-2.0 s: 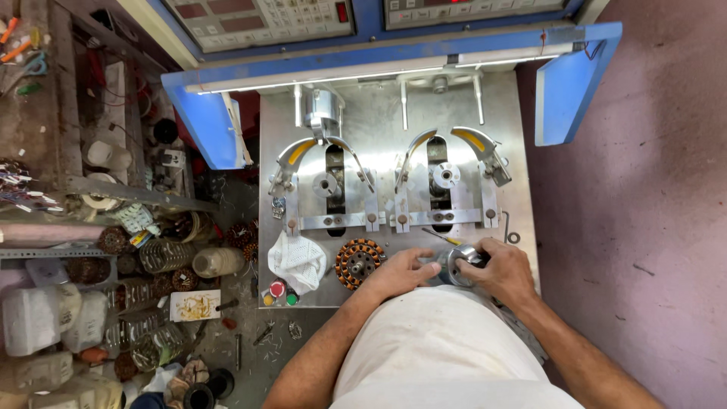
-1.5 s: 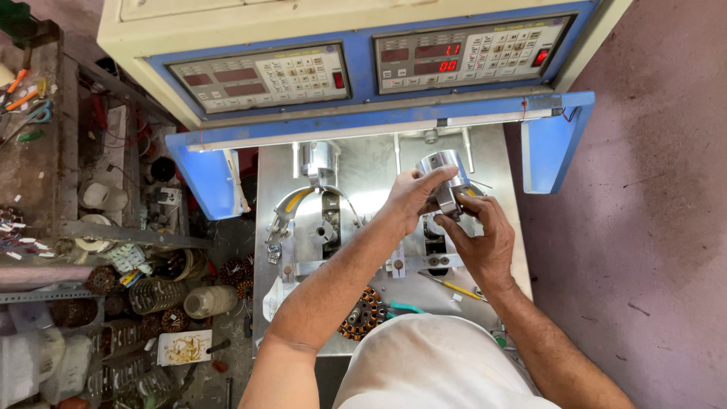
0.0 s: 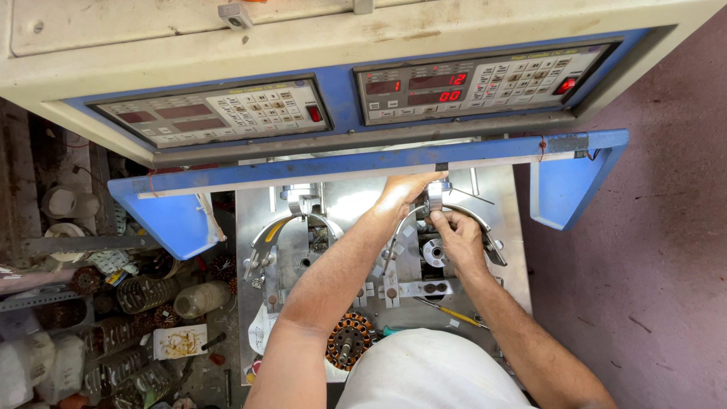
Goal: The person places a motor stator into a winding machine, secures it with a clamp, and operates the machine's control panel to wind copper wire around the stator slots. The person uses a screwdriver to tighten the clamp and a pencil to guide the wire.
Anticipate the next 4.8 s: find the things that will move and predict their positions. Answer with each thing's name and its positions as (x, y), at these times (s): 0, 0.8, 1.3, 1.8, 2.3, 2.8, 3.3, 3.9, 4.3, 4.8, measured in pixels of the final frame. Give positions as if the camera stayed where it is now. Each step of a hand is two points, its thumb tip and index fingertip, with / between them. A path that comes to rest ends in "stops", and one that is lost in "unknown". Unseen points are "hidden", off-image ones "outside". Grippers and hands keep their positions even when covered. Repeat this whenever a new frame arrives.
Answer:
shiny steel cylindrical winding head: (435, 190) (435, 171) (433, 181) stops
small metal bolt: hidden hidden hidden hidden hidden (478, 343) (479, 340) (454, 331) (456, 270) (451, 210)
left hand: (445, 173)/(438, 160) (440, 150)/(427, 141) (423, 261)/(398, 219) (412, 381)/(414, 362) (422, 398)/(422, 379) (423, 404)/(423, 381) (428, 394)/(429, 372) (449, 333)/(454, 321) (447, 272)/(452, 258) (440, 207)/(446, 196)
right hand: (433, 215)/(428, 221) (431, 196)/(426, 203) (446, 296)/(453, 277) (479, 366)/(479, 357) (478, 348)/(478, 336) (475, 357)/(475, 350) (474, 356)/(479, 352) (459, 334)/(454, 329) (466, 278)/(461, 269) (463, 212)/(456, 204)

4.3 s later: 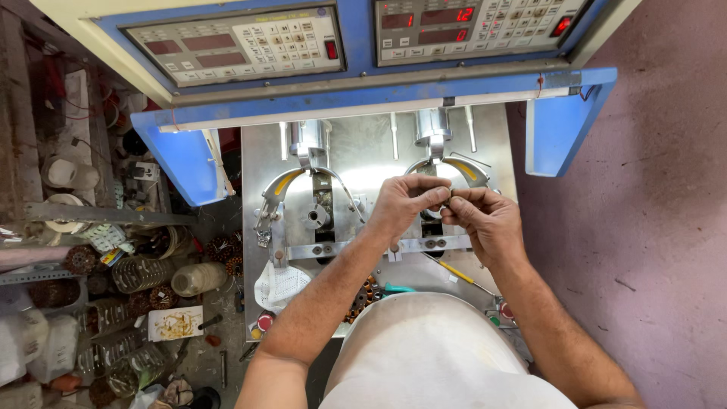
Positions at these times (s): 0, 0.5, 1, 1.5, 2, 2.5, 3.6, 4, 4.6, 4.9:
small metal bolt: (450, 193) (444, 142) (442, 130) hidden hidden hidden hidden hidden hidden hidden
left hand: (442, 192)/(446, 183) (435, 136)/(440, 129) (432, 124)/(433, 120) (427, 102)/(428, 101) (422, 108)/(427, 105) (416, 111)/(421, 104) (412, 109)/(416, 101) (413, 108)/(416, 101) (416, 108)/(417, 105) (413, 112)/(416, 109)
right hand: (459, 199)/(454, 194) (455, 144)/(449, 139) (452, 133)/(452, 126) (441, 112)/(441, 107) (436, 102)/(445, 96) (438, 106)/(437, 105) (425, 102)/(436, 104) stops

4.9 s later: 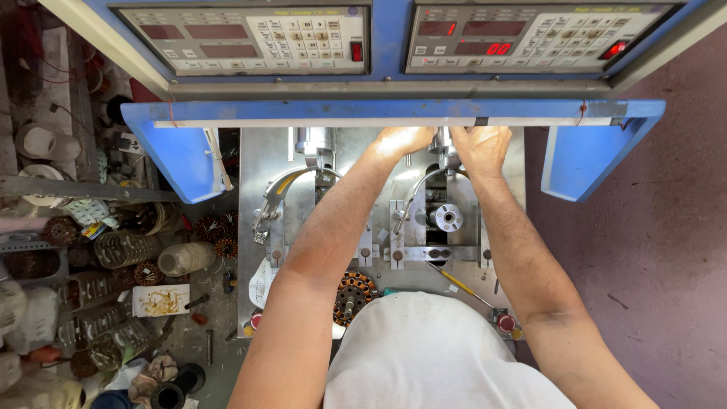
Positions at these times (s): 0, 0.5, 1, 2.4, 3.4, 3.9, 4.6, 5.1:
shiny steel cylindrical winding head: (444, 141) (445, 140) (444, 139) (445, 140) (458, 137) (458, 131) (452, 127) (450, 126)
L-shaped hex key: (496, 285) (496, 285) (496, 285) (496, 285) (500, 266) (538, 264) hidden hidden
left hand: (435, 116)/(437, 112) (433, 119)/(437, 113) (435, 118)/(439, 109) (431, 124)/(438, 117) (469, 150)/(443, 110) (473, 142)/(441, 103) stops
right hand: (451, 111)/(464, 114) (453, 109)/(466, 111) (454, 111)/(467, 112) (455, 108)/(467, 110) (496, 269)/(504, 270) (535, 251)/(540, 246) (478, 108)/(480, 103) (485, 105)/(476, 97)

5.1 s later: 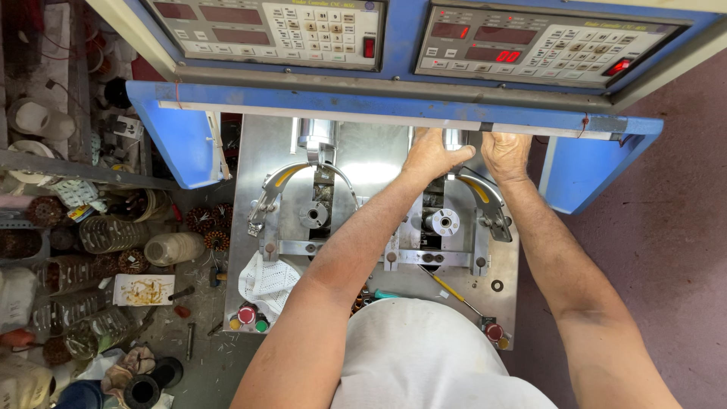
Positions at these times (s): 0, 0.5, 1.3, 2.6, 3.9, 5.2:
copper-wound motor stator: (362, 300) (362, 300) (362, 300) (362, 300) (373, 356) (451, 245)
left hand: (471, 154)/(449, 118) (471, 156)/(450, 116) (472, 152)/(445, 109) (301, 338)/(291, 319) (316, 376)/(365, 363) (411, 268)/(424, 257)
right hand: (488, 124)/(480, 115) (483, 130)/(478, 129) (474, 125)/(480, 133) (383, 353)/(382, 336) outside (464, 280)/(466, 267)

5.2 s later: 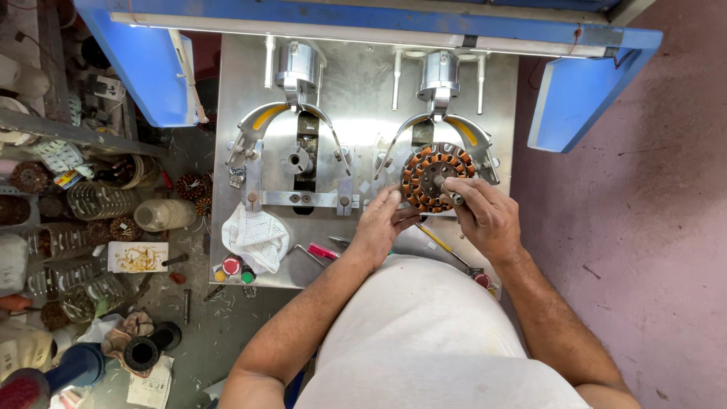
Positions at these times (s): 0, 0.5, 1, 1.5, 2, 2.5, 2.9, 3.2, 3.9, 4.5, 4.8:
copper-wound motor stator: (438, 178) (435, 170) (434, 166) stops
L-shaped hex key: (477, 240) (477, 240) (477, 240) (477, 240) (477, 240) (477, 240) (477, 240) (477, 240) (468, 221) (457, 233) (453, 233)
left hand: (396, 194)/(409, 185) (408, 182)/(410, 164) (409, 179)/(405, 157) (422, 192)/(400, 151) (423, 194)/(401, 152) (421, 200)/(399, 155) (423, 207)/(396, 156) (417, 209)/(407, 170) (371, 250)/(375, 237) (425, 229)/(431, 229) (435, 217)/(436, 212)
right hand: (447, 197)/(448, 180) (440, 171)/(442, 155) (439, 173)/(454, 138) (432, 198)/(469, 143) (432, 199)/(470, 145) (429, 206)/(469, 152) (461, 217)/(484, 187) (472, 260)/(473, 252) (463, 229)/(472, 228) (470, 242)/(477, 230) (461, 240)/(464, 232)

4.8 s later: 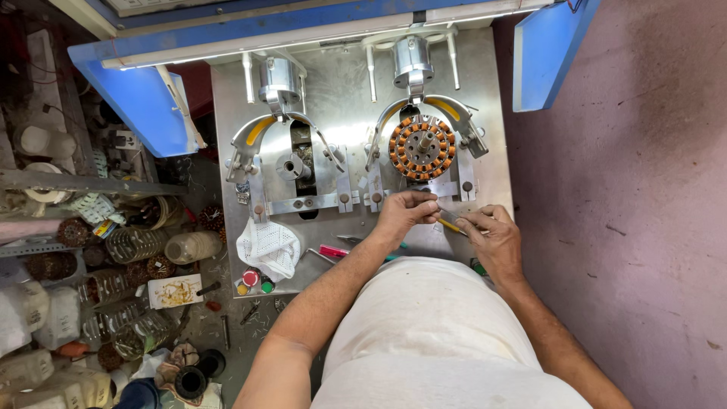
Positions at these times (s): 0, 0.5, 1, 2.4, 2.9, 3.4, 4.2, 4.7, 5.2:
L-shaped hex key: (457, 216) (462, 183) (460, 178) (463, 173) (462, 168) (462, 170) (464, 167) (466, 184) (467, 175)
left hand: (432, 203)/(434, 198) (424, 167)/(411, 157) (424, 167)/(414, 158) (420, 171)/(418, 163) (419, 170)/(418, 164) (421, 170)/(420, 165) stops
right hand: (459, 220)/(462, 213) (468, 196)/(468, 191) (463, 185)/(459, 181) (464, 179)/(459, 169) (466, 176)/(461, 168) (464, 178)/(460, 170) (466, 174)/(460, 165) (477, 191)/(474, 186) (471, 181)/(466, 175)

